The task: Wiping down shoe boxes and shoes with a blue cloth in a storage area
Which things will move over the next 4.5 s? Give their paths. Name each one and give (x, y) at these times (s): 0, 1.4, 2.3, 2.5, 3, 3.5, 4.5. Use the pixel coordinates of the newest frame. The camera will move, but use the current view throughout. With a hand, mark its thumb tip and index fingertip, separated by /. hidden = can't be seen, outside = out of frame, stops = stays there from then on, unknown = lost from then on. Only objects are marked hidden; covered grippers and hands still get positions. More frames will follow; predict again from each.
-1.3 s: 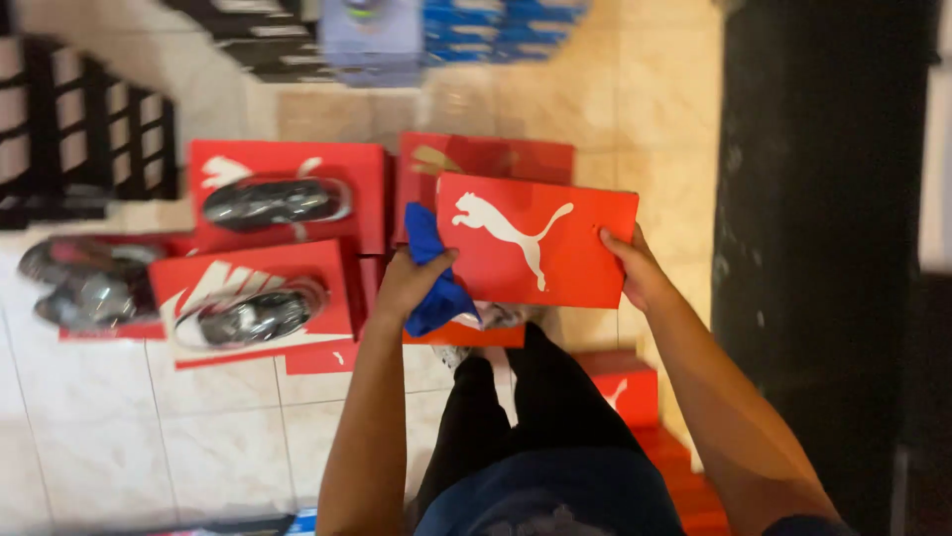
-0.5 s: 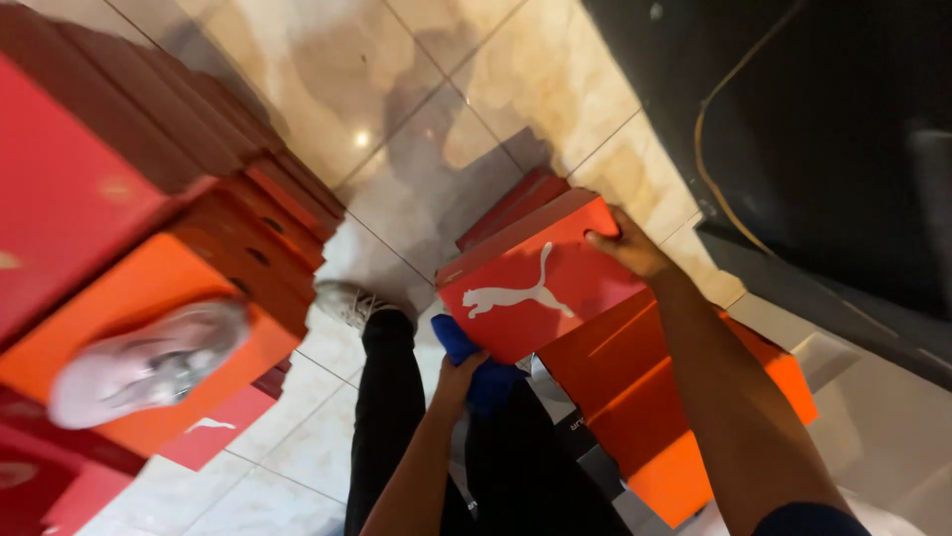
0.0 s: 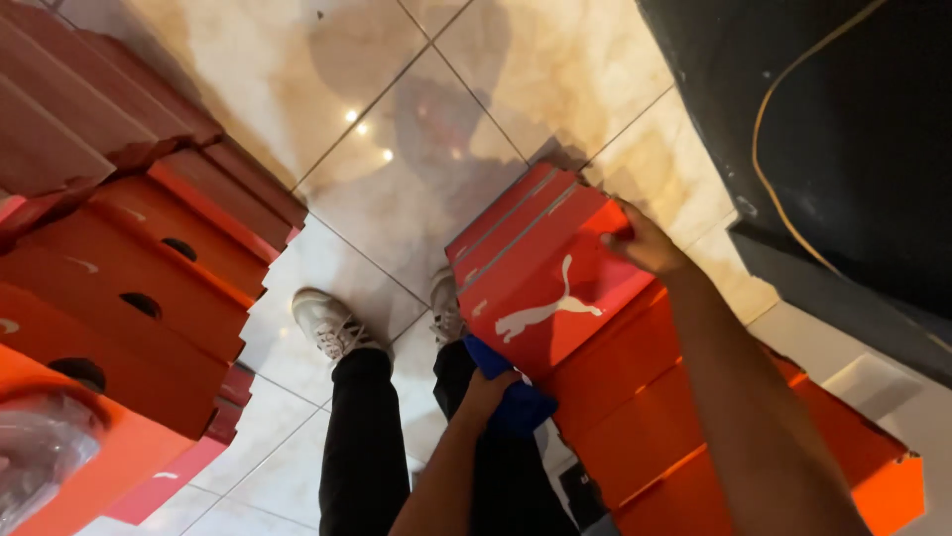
blue cloth: (510, 392) outside (182, 416) (196, 413) outside outside hidden
red Puma shoe box: (164, 479) (164, 479) (124, 450) (136, 446) outside outside outside
left hand: (524, 370)/(512, 359) outside (93, 487)/(99, 476) (109, 488)/(113, 475) outside unknown
right hand: (597, 248)/(604, 205) outside (168, 417)/(174, 404) (185, 415)/(192, 402) outside outside unknown

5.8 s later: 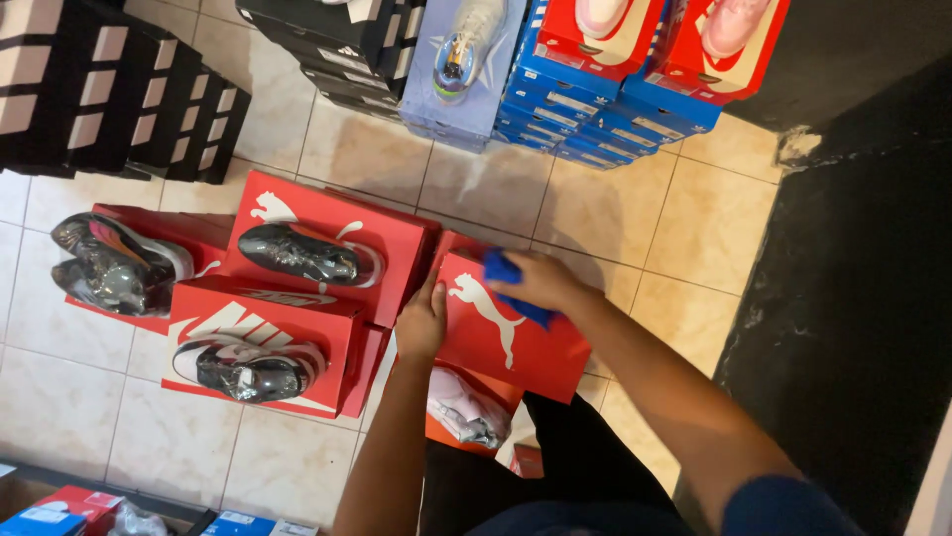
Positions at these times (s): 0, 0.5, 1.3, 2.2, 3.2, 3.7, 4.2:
blue cloth: (516, 286) (521, 322) (503, 279) (487, 266) (485, 293) (524, 295) (590, 327)
right hand: (495, 287)/(504, 258) (494, 369)/(486, 323) (469, 332)/(470, 282) (476, 282)/(474, 248) (439, 332)/(448, 284) (477, 320)/(495, 278) (584, 305)/(611, 294)

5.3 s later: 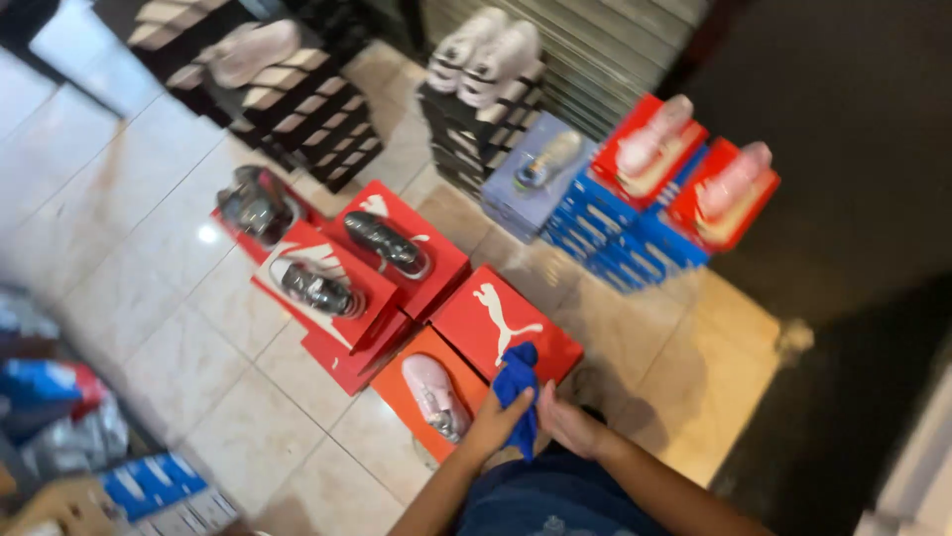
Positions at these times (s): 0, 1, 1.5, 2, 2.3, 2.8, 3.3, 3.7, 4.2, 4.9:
blue cloth: (518, 393) (487, 365) (439, 319) (462, 293) (448, 309) (475, 358) (450, 336) (523, 401) (516, 335) (505, 298)
red Puma shoe box: (504, 328) (495, 333) (498, 321) (501, 332) (496, 323) (497, 324) (498, 324) (494, 330) (484, 332) (493, 331)
left hand: (528, 391)/(522, 371) (465, 353)/(461, 357) (445, 303)/(423, 303) (484, 273)/(471, 272) (462, 288)/(449, 286) (452, 358)/(459, 370) (426, 338)/(428, 343) (501, 406)/(506, 408) (509, 362)/(489, 364) (472, 360)/(463, 365)
right hand: (545, 389)/(517, 385) (519, 359)/(517, 291) (522, 356)/(521, 291) (526, 359)/(524, 295) (522, 361)/(517, 297) (526, 361)/(520, 297) (529, 359)/(522, 297) (522, 361)/(518, 293) (529, 312)/(514, 282) (488, 288)/(487, 270)

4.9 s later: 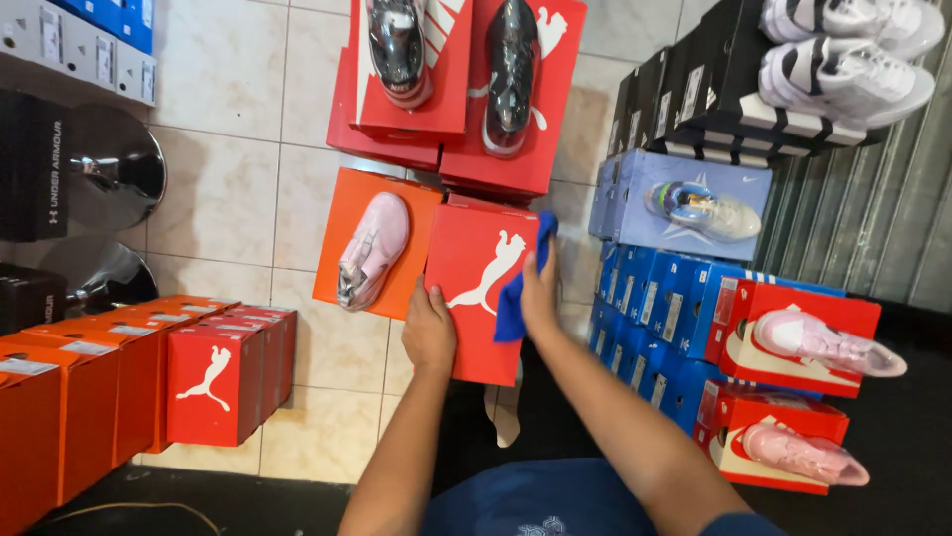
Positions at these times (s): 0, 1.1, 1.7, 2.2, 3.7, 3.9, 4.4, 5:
blue cloth: (524, 283) (505, 404) (467, 203) (465, 315) (595, 277) (584, 269) (575, 268) (585, 268)
red Puma shoe box: (479, 293) (484, 286) (474, 299) (478, 290) (526, 303) (524, 304) (527, 315) (530, 307)
left hand: (433, 288)/(422, 277) (442, 282)/(431, 268) (431, 291)/(428, 275) (502, 334)/(471, 293) (601, 296)/(630, 261) (591, 286)/(615, 252) (604, 284)/(599, 243) (609, 297)/(618, 258)
right hand: (525, 259)/(546, 240) (547, 364)/(533, 356) (459, 261)/(452, 230) (503, 315)/(501, 256) (616, 344)/(646, 275) (614, 367)/(643, 285) (622, 369)/(636, 286) (631, 370)/(644, 285)

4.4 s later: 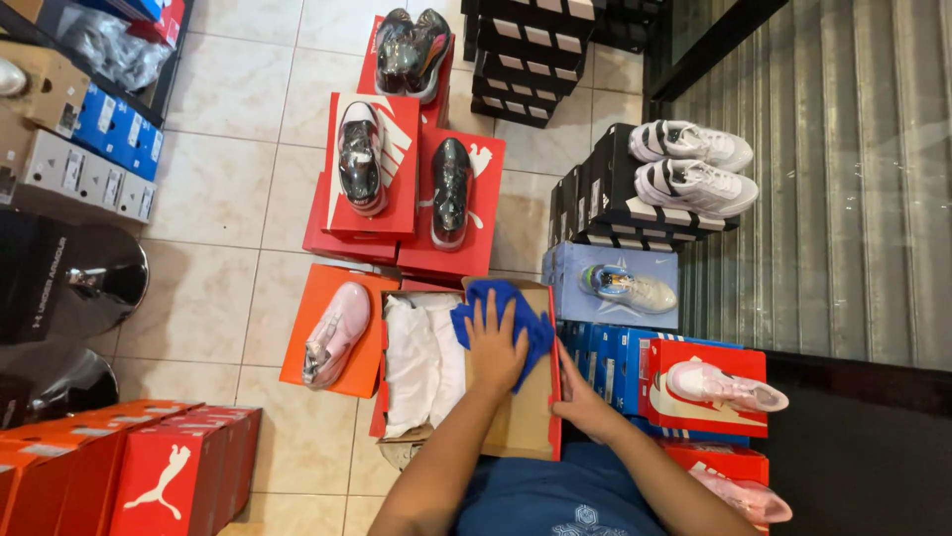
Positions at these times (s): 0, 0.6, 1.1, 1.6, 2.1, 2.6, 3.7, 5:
blue cloth: (503, 328) (513, 328) (511, 317) (456, 425) (395, 511) (437, 442) outside outside
red Puma shoe box: (466, 368) (469, 363) (471, 358) (447, 378) (408, 366) (419, 366) outside (110, 505)
left hand: (528, 339)/(519, 306) (535, 351)/(538, 318) (536, 337)/(538, 305) (438, 437)/(442, 418) (382, 468)/(379, 477) (401, 420)/(406, 413) outside outside
right hand: (548, 408)/(553, 338) (557, 410)/(561, 339) (559, 407)/(562, 336) (501, 417)/(533, 343) (416, 335)/(442, 279) (440, 323)/(435, 296) outside/(250, 496) (105, 480)/(126, 450)

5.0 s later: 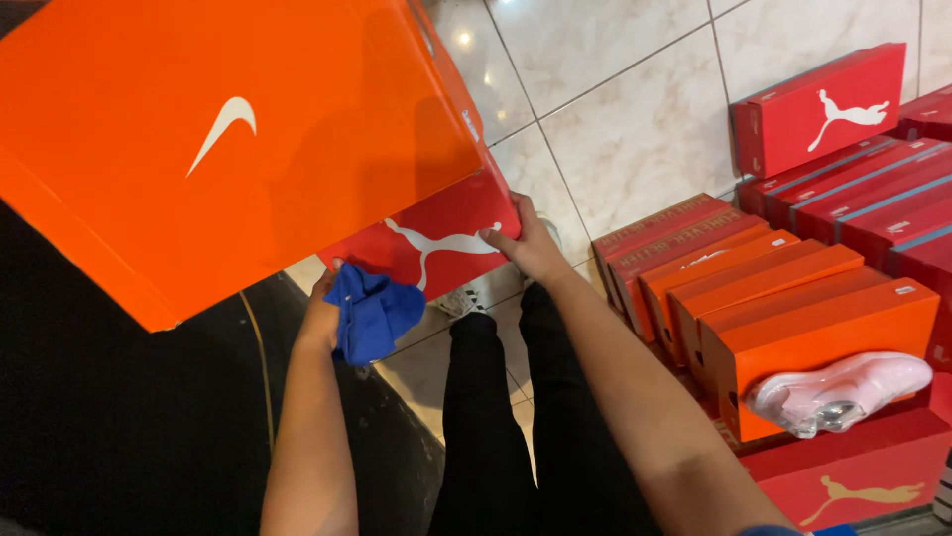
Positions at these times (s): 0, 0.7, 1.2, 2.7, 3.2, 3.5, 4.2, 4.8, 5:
blue cloth: (372, 313) (461, 427) outside (727, 135) (732, 117) (898, 125) outside outside outside
red Puma shoe box: (428, 243) (409, 266) stops
red Puma shoe box: (826, 112) (826, 112) (826, 112) (834, 106) (831, 62) outside outside outside outside
left hand: (344, 253)/(360, 260) (416, 389)/(414, 373) outside (871, 84)/(892, 72) (867, 24)/(860, 0) outside outside outside outside
right hand: (471, 232)/(491, 195) (576, 431)/(559, 366) outside (758, 134)/(720, 144) (763, 112)/(726, 128) (934, 130)/(861, 143) outside outside/(736, 535) outside

